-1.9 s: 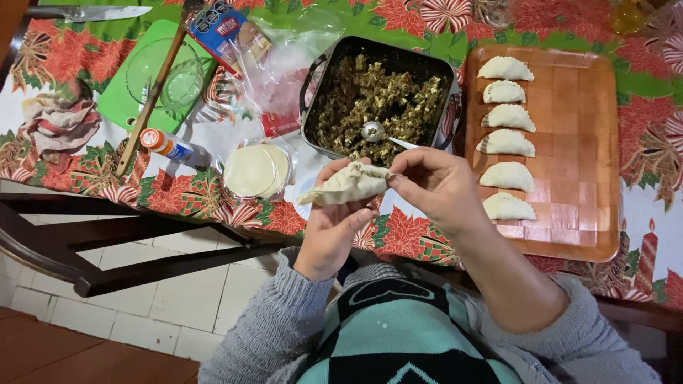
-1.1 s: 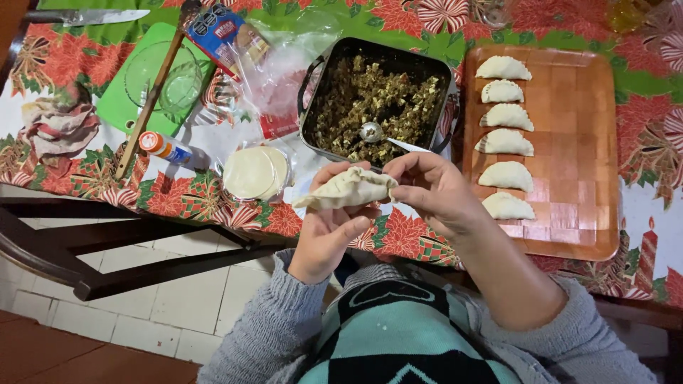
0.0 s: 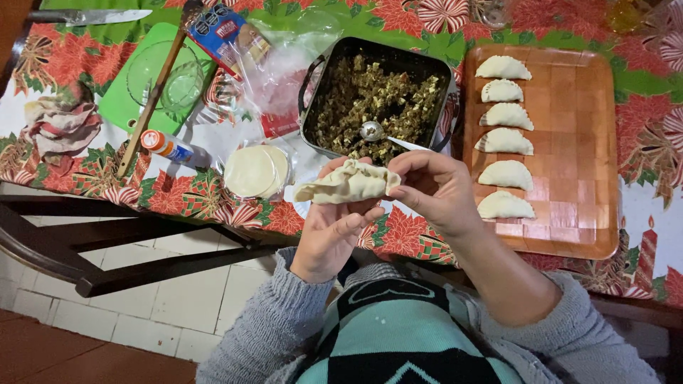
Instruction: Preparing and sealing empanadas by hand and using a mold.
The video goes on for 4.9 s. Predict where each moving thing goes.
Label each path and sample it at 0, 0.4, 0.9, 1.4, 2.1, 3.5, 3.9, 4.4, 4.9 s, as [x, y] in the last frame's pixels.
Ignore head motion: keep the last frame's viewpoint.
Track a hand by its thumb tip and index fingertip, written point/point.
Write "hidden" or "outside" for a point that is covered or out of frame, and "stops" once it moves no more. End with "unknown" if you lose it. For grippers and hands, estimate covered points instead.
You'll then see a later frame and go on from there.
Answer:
hand-folded empanada: [350, 185] [351, 186] [363, 210] [358, 191] [360, 194] [376, 210] [375, 209] [378, 212] [380, 214]
left hand: [357, 217]/[347, 158] [360, 209]/[348, 158] [374, 231]/[375, 200] [362, 206]/[364, 180] [369, 211]/[369, 183] [380, 226]/[373, 194] [379, 225]/[375, 195] [381, 226]/[378, 191] [385, 228]/[381, 189]
right hand: [394, 197]/[395, 178] [394, 186]/[404, 152] [375, 203]/[369, 195] [377, 188]/[371, 175] [381, 187]/[382, 181] [384, 187]/[379, 181] [385, 200]/[375, 159] [396, 193]/[380, 180] [381, 199]/[383, 187]

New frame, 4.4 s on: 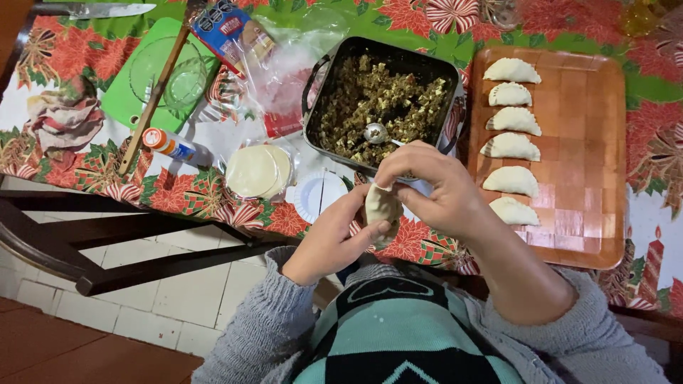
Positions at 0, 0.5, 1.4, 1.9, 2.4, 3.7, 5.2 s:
hand-folded empanada: [383, 212] [385, 214] [386, 213] [386, 214] [363, 189] [355, 187] [356, 196]
left hand: [386, 226]/[384, 190] [390, 228]/[387, 189] [388, 226]/[388, 193] [390, 230]/[388, 197] [359, 211]/[362, 169] [350, 197]/[354, 166] [350, 208]/[354, 171]
right hand: [402, 193]/[386, 180] [388, 199]/[389, 187] [402, 189]/[398, 182] [389, 197]/[387, 182] [418, 169]/[407, 157] [386, 197]/[386, 175] [392, 203]/[395, 176]

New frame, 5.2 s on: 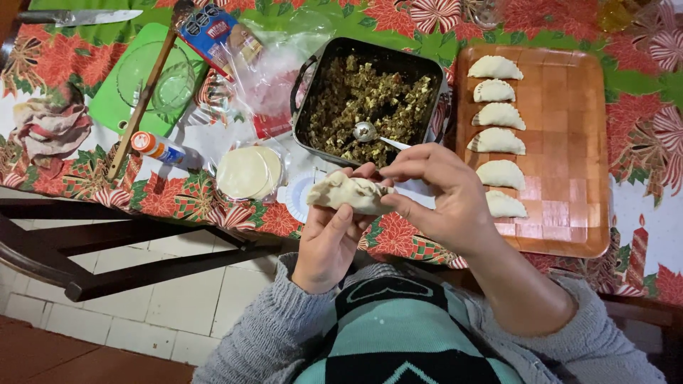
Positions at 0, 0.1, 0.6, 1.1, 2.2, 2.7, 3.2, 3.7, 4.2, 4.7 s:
hand-folded empanada: [350, 194] [350, 194] [349, 198] [350, 196] [348, 190] [346, 189] [345, 188] [384, 188] [445, 167] [514, 220]
left hand: [345, 207]/[347, 170] [346, 206]/[346, 171] [348, 212]/[349, 173] [342, 207]/[346, 172] [335, 201]/[342, 165] [337, 203]/[340, 163] [333, 207]/[336, 160] [381, 220]/[374, 158] [402, 198]/[406, 162] [389, 211]/[399, 196]
right hand: [385, 200]/[389, 173] [384, 206]/[387, 181] [387, 202]/[387, 189] [395, 193]/[389, 183] [376, 243]/[381, 178] [365, 237]/[370, 185] [370, 241]/[378, 188] [389, 209]/[378, 167] [442, 191]/[441, 162] [512, 240]/[510, 219]

